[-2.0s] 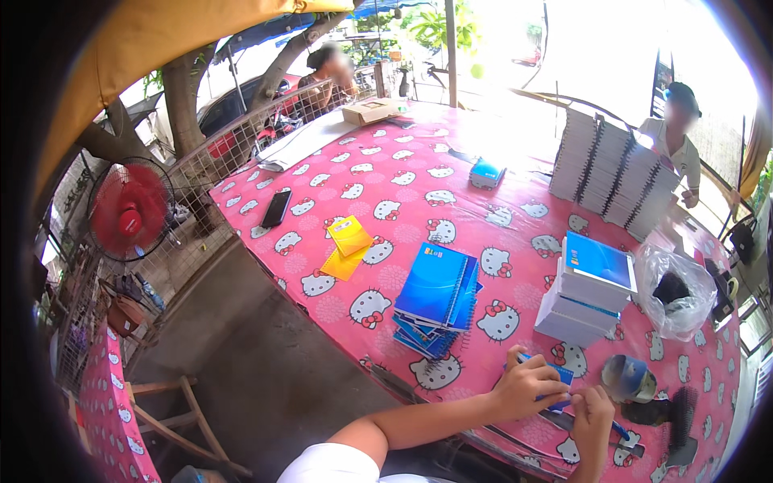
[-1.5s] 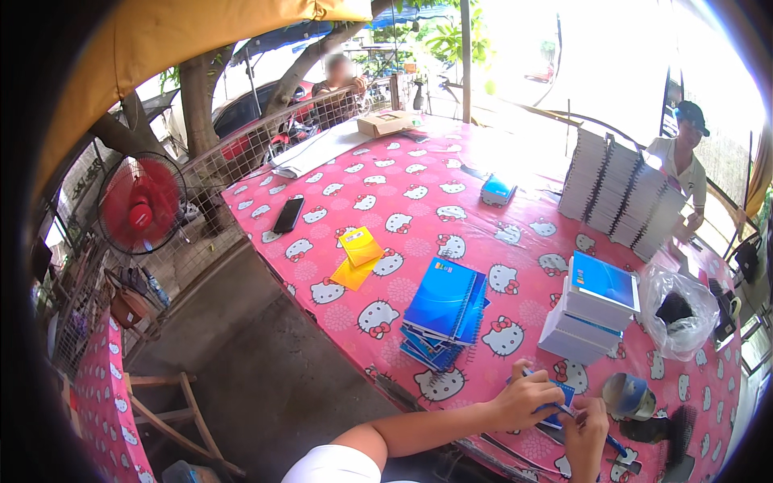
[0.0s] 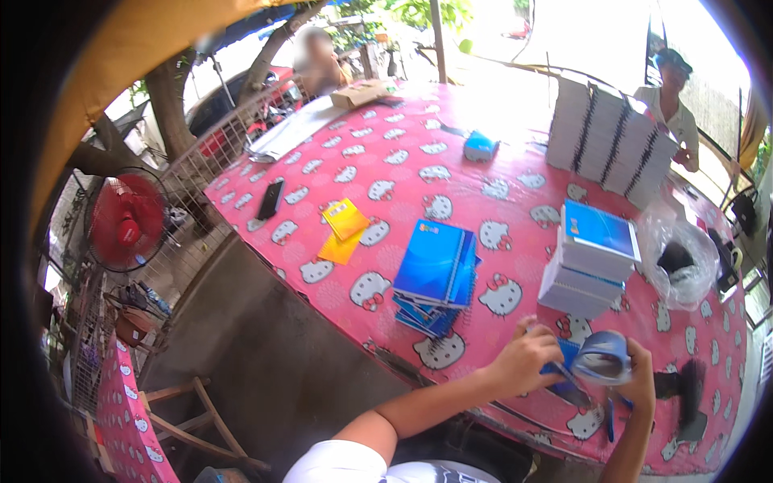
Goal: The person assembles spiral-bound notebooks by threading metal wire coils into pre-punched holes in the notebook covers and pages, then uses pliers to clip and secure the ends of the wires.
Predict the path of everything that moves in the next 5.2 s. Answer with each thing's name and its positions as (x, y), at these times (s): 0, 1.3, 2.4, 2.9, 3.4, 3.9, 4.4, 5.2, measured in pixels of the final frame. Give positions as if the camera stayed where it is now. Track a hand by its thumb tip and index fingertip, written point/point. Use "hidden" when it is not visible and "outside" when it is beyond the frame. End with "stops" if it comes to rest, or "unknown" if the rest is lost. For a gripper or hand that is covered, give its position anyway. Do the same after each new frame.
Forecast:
blue spiral notebook: (568, 378) (550, 356) (545, 355) (422, 264) (430, 261) stops
blue spiral notebook: (565, 355) (565, 355) (565, 355) (565, 355) (552, 358) (550, 379) (538, 381) (545, 374)
blue slide sandal: (603, 359) (636, 340) stops
blue-handled pliers: (611, 411) (611, 411) (565, 390) (610, 378) (630, 387) stops
left hand: (552, 379)/(556, 362) (528, 352)/(524, 338) (529, 377)/(533, 373) (378, 266)/(376, 278) (395, 322)/(364, 300) (502, 380)/(530, 358) (505, 380)/(522, 355) (548, 385)/(551, 382)
right hand: (608, 366)/(605, 349) (641, 370)/(657, 349) (559, 406)/(533, 415) (599, 396)/(613, 373) (561, 375)/(569, 347) (556, 394)/(575, 384) (536, 394)/(546, 391) (675, 395)/(678, 392)

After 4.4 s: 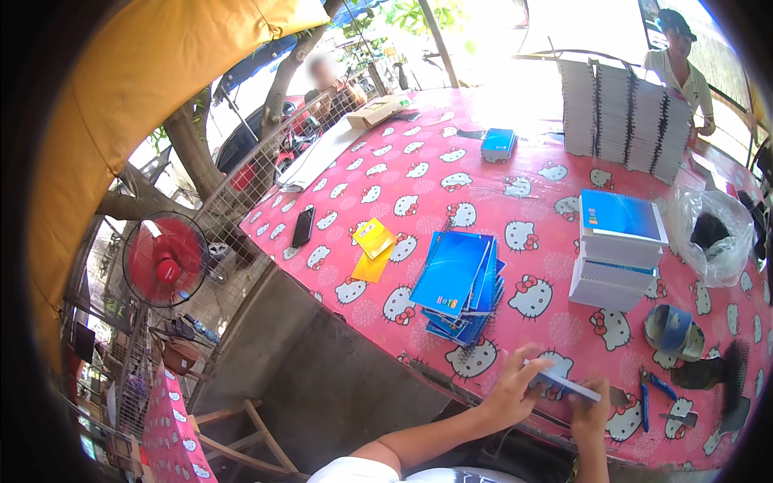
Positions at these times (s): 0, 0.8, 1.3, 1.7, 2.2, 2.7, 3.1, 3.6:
blue spiral notebook: (565, 384) (572, 376) (581, 375) (563, 381) (574, 380) (577, 379) (584, 374) (579, 381)
black wire coil: hidden hidden (735, 353) (628, 382) (591, 387) (595, 385) (596, 387) (588, 383)
left hand: (539, 382)/(553, 357) (581, 385)/(584, 382) (576, 385)/(581, 382) (581, 390)/(583, 383) (582, 394)/(581, 384) (586, 390)/(587, 380) (585, 388)/(590, 378) (574, 387)/(586, 380)
right hand: (572, 394)/(582, 391) (719, 380)/(722, 377) (728, 371)/(732, 358) (621, 384)/(626, 372) (591, 396)/(596, 387) (596, 392)/(603, 382) stops

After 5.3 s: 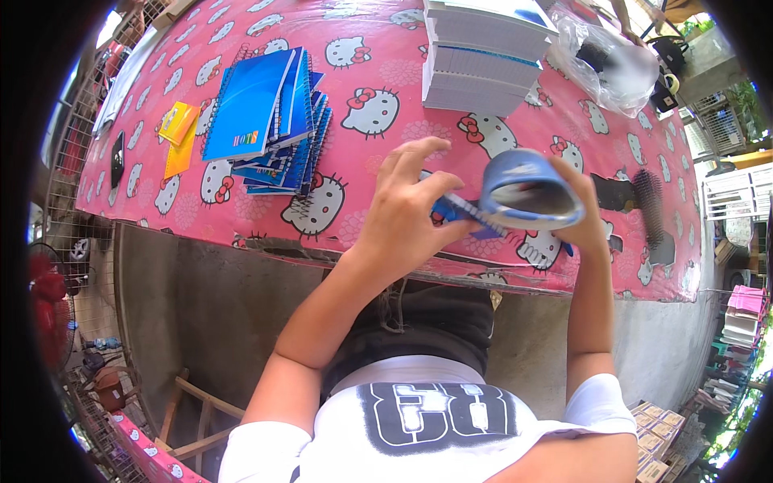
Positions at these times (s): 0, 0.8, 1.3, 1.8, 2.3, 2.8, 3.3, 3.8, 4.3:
blue spiral notebook: (465, 215) (445, 199) (441, 192) (428, 120) (372, 124) (288, 110) (302, 100) (317, 107) hidden
blue slide sandal: (531, 191) (511, 178) (579, 159) (586, 160) stops
blue-handled pliers: (566, 248) (566, 248) (566, 248) (501, 232) (489, 221) (598, 231) stops
stack of spiral-bound blue notebooks: (275, 135) (275, 135) (275, 135) (275, 135) (275, 135) (275, 135) (281, 133) (298, 128) (491, 219)
black wire coil: (473, 213) (433, 180) (447, 181) (450, 115) (398, 109) hidden hidden hidden hidden
left hand: (467, 221)/(459, 188) (412, 188)/(409, 158) (421, 196)/(410, 179) (416, 180)/(406, 174) (333, 157)/(317, 154) (301, 72)/(301, 35) (268, 69)/(307, 97) (282, 106)/(290, 95) (462, 253)/(519, 148)
right hand: (549, 196)/(547, 165) (503, 173)/(504, 151) (585, 198)/(610, 171) (493, 257)/(516, 190) (514, 227)/(498, 205) (513, 190)/(533, 146) (329, 58)/(307, 105) (334, 70)/(315, 98) (507, 245)/(556, 184)

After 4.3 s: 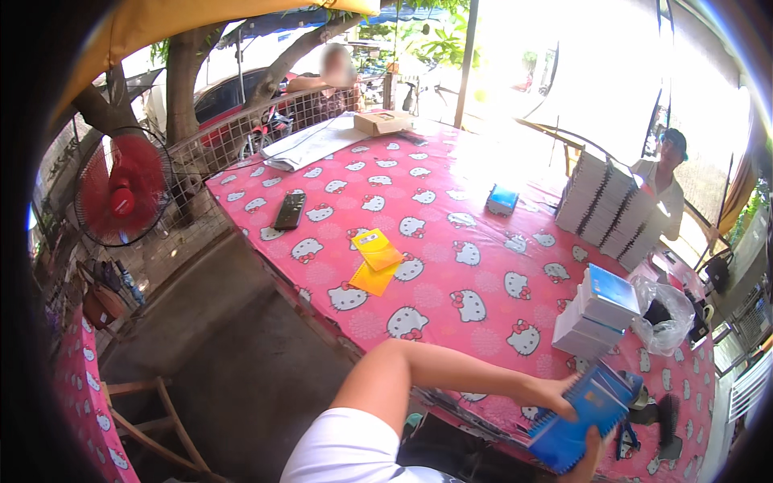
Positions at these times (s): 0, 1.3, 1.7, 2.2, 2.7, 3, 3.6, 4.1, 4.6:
stack of spiral-bound blue notebooks: (582, 414) (602, 448) (593, 447) (591, 447) (591, 449) (589, 453) (581, 466) (584, 466) (595, 457)
left hand: (570, 426)/(602, 380) (579, 454)/(645, 427) (570, 441)/(639, 418) (571, 447)/(636, 426) (556, 442)/(629, 414) (559, 448)/(625, 418) (544, 459)/(607, 438) (555, 468)/(629, 432) (566, 468)/(641, 424)
right hand: (593, 422)/(612, 402) (566, 408)/(627, 402) (569, 414)/(630, 411) (569, 421)/(632, 422) (544, 461)/(617, 475) (544, 465)/(617, 478) (544, 474)/outside (564, 447)/(622, 470) (561, 436)/(627, 453)

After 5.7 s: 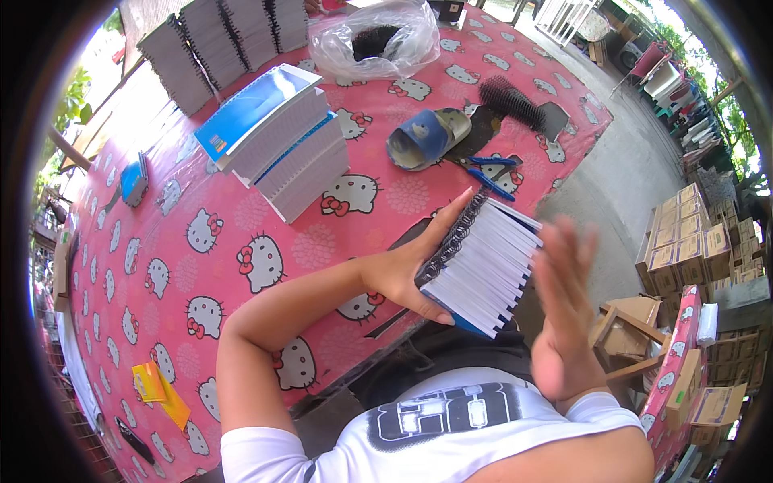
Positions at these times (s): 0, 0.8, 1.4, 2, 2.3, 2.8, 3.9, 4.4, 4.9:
stack of spiral-bound blue notebooks: (481, 264) (483, 264) (206, 374) (189, 393) stops
short stack of unbound notebooks: (261, 118) (261, 118) (261, 118) (261, 118) (261, 118) (261, 118) (269, 108) (327, 257) (330, 256)
left hand: (444, 327)/(464, 192) (443, 329)/(461, 201) (182, 321)/(200, 284) (160, 356)/(180, 348) (143, 385)/(158, 357) (188, 480)/(176, 452) (226, 102)/(240, 131) (327, 298)/(245, 264) (335, 290)/(269, 262)
right hand: (505, 378)/(501, 249) (444, 333)/(539, 246) (209, 322)/(220, 265) (172, 364)/(209, 314) (159, 300)/(173, 305) (181, 290)/(176, 265) (288, 78)/(304, 89) (375, 266)/(336, 182) (358, 271)/(336, 198)

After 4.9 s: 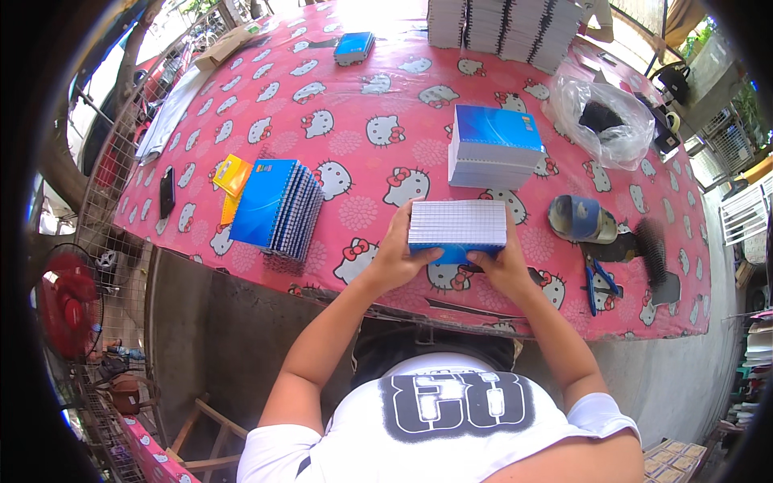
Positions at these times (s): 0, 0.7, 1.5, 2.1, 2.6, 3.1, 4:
short stack of unbound notebooks: (457, 232) (438, 254) stops
left hand: (439, 254)/(415, 196) (446, 115)/(440, 145) (483, 117)/(470, 137) (471, 122)/(464, 123) (473, 126)/(466, 124) (464, 127)/(465, 126) (497, 119)/(474, 131)
right hand: (463, 259)/(494, 202) (536, 109)/(532, 141) (518, 125)/(520, 146) (533, 125)/(521, 140) (539, 129)/(524, 139) (544, 131)/(524, 135) (526, 133)/(527, 135)

